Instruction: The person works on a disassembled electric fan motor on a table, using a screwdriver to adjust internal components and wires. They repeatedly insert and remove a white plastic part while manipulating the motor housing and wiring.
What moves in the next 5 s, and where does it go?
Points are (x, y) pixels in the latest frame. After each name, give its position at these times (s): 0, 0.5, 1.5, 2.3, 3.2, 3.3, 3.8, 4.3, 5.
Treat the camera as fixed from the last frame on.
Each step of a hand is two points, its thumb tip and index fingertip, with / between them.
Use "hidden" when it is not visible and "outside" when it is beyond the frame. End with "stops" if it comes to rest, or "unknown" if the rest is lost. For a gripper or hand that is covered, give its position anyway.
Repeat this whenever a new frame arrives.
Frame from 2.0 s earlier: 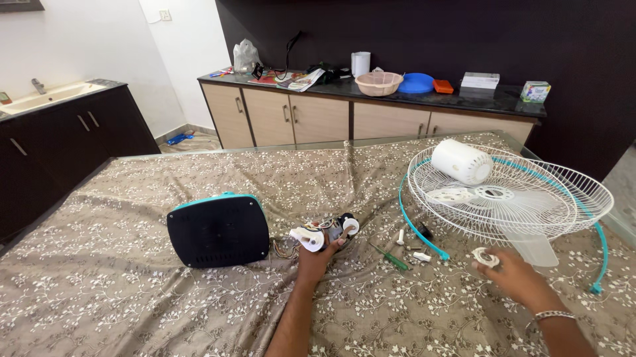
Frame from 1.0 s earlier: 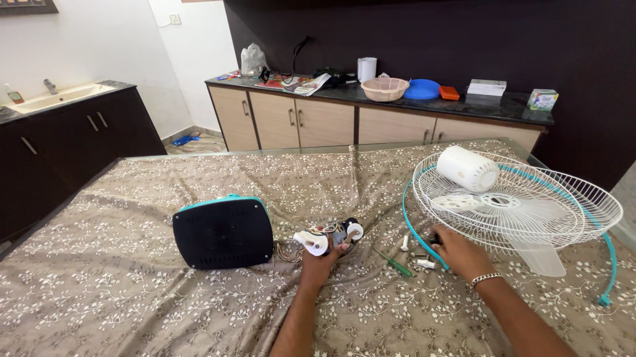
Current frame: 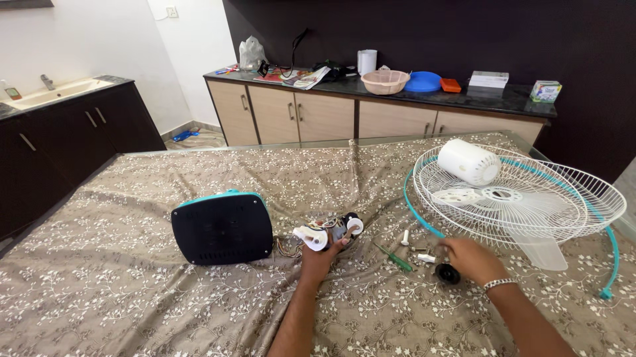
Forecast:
black round knob: (447, 273) (447, 273) (447, 273) (461, 268) (469, 263) stops
left hand: (344, 242)/(327, 227) (345, 241)/(330, 238) (345, 241)/(329, 240) (343, 241)/(329, 231) (344, 241)/(328, 240) (345, 241)/(329, 241) (345, 241)/(331, 228) (344, 240)/(329, 239) (346, 240)/(330, 240)
right hand: (449, 249)/(440, 246) (455, 248)/(451, 248) (434, 255)/(435, 251) (449, 257)/(447, 255) (424, 251)/(414, 247) (428, 247)/(420, 245) (406, 249)/(403, 235) (431, 252)/(420, 246) (430, 255)/(420, 248)

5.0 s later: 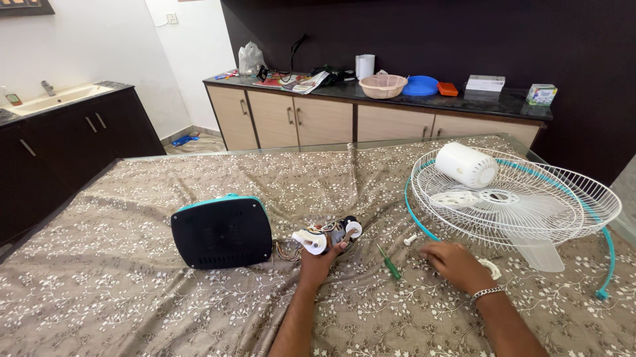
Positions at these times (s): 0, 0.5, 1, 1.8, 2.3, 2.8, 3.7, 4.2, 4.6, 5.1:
fan motor with white bracket and wires: (333, 235) (331, 234) (332, 236) (339, 234) (310, 217) (303, 208) (335, 225) (354, 233) (343, 233) (342, 237)
left hand: (344, 244)/(328, 244) (341, 245)/(328, 239) (342, 246)/(326, 234) (354, 246)/(339, 245) (323, 220)/(298, 216) (319, 209)/(302, 215) (349, 232)/(333, 229) (368, 241)/(353, 238) (357, 244)/(341, 240) (354, 246)/(340, 240)
right hand: (427, 258)/(418, 251) (391, 244)/(388, 226) (386, 251)/(386, 249) (385, 260)/(388, 235) (371, 261)/(373, 237) (359, 275)/(359, 270) (378, 240)/(376, 226) (426, 232)/(424, 213) (441, 245)/(431, 239) (436, 253)/(433, 248)

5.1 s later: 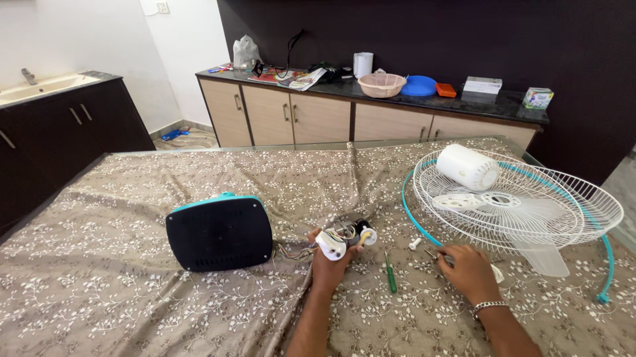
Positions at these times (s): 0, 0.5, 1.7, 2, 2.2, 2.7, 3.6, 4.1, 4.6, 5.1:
right hand: (441, 256)/(437, 250) (433, 262)/(426, 255) (442, 263)/(435, 254) (452, 261)/(443, 254) (454, 257)/(450, 251) (451, 257)/(445, 244) (461, 262)/(454, 256) (446, 253)/(462, 235) (448, 252)/(462, 249) (436, 239)/(444, 235)

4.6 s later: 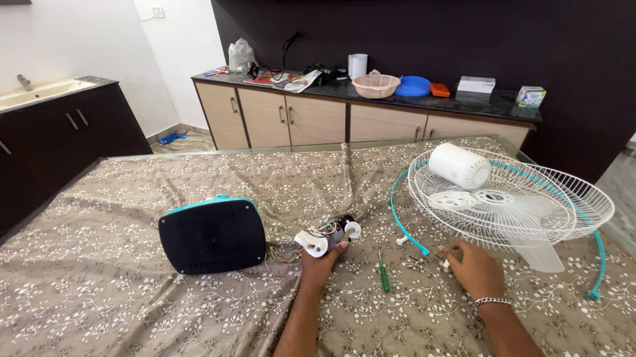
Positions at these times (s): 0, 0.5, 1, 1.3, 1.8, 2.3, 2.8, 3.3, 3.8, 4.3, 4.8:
right hand: (439, 251)/(453, 247) (427, 238)/(435, 233) (441, 240)/(445, 234) (439, 248)/(442, 239) (394, 251)/(397, 246) (357, 266)/(361, 261) (403, 253)/(403, 250) (419, 261)/(419, 257) (417, 263)/(419, 260) (426, 249)/(427, 246) (393, 270)/(394, 267)

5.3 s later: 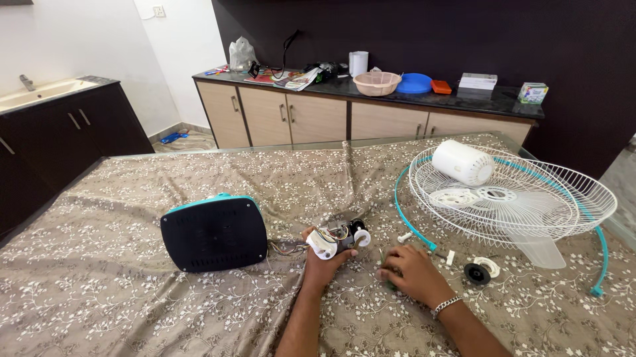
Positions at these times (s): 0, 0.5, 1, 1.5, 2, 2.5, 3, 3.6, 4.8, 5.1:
fan motor with white bracket and wires: (340, 238) (342, 241) (349, 242) (340, 246) (332, 247) (330, 247) (331, 247) (332, 241) (329, 235) (328, 236)
left hand: (354, 253)/(328, 232) (353, 259)/(341, 240) (358, 256)/(349, 243) (341, 241)/(329, 236) (320, 232)/(317, 233) (317, 229)/(301, 232) (316, 228)/(298, 230) (318, 232)/(307, 237) (340, 237)/(320, 235) (338, 237)/(325, 239)
right hand: (382, 275)/(384, 267) (365, 275)/(355, 253) (371, 264)/(378, 245) (365, 271)/(370, 255) (366, 273)/(363, 251) (364, 282)/(359, 258) (360, 285)/(358, 252) (362, 281)/(366, 251) (360, 283)/(363, 271) (347, 287)/(342, 263)

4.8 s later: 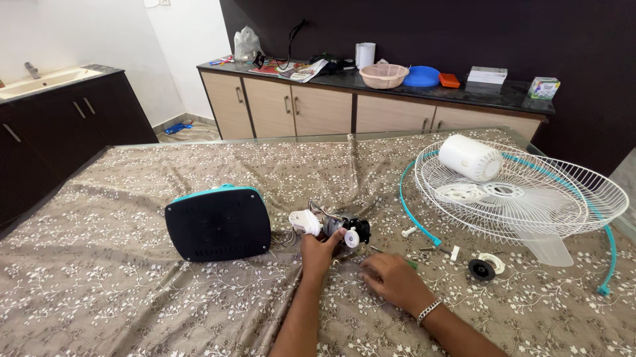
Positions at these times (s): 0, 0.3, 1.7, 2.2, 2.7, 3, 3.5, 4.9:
white plastic pin with flared head: (408, 231) (408, 231) (408, 231) (408, 231) (408, 231) (408, 231) (408, 231) (377, 240)
left hand: (344, 230)/(324, 228) (342, 230)/(329, 232) (342, 230)/(318, 225) (344, 231)/(312, 220) (343, 232)/(317, 222) (341, 231)/(315, 221) (340, 233)/(304, 220) (342, 244)/(312, 238)
right hand: (363, 277)/(367, 265) (351, 280)/(346, 256) (436, 227)/(434, 223) (372, 248)/(380, 225) (381, 251)/(386, 235) (405, 241)/(406, 237) (372, 266)/(372, 235) (380, 236)/(379, 233)

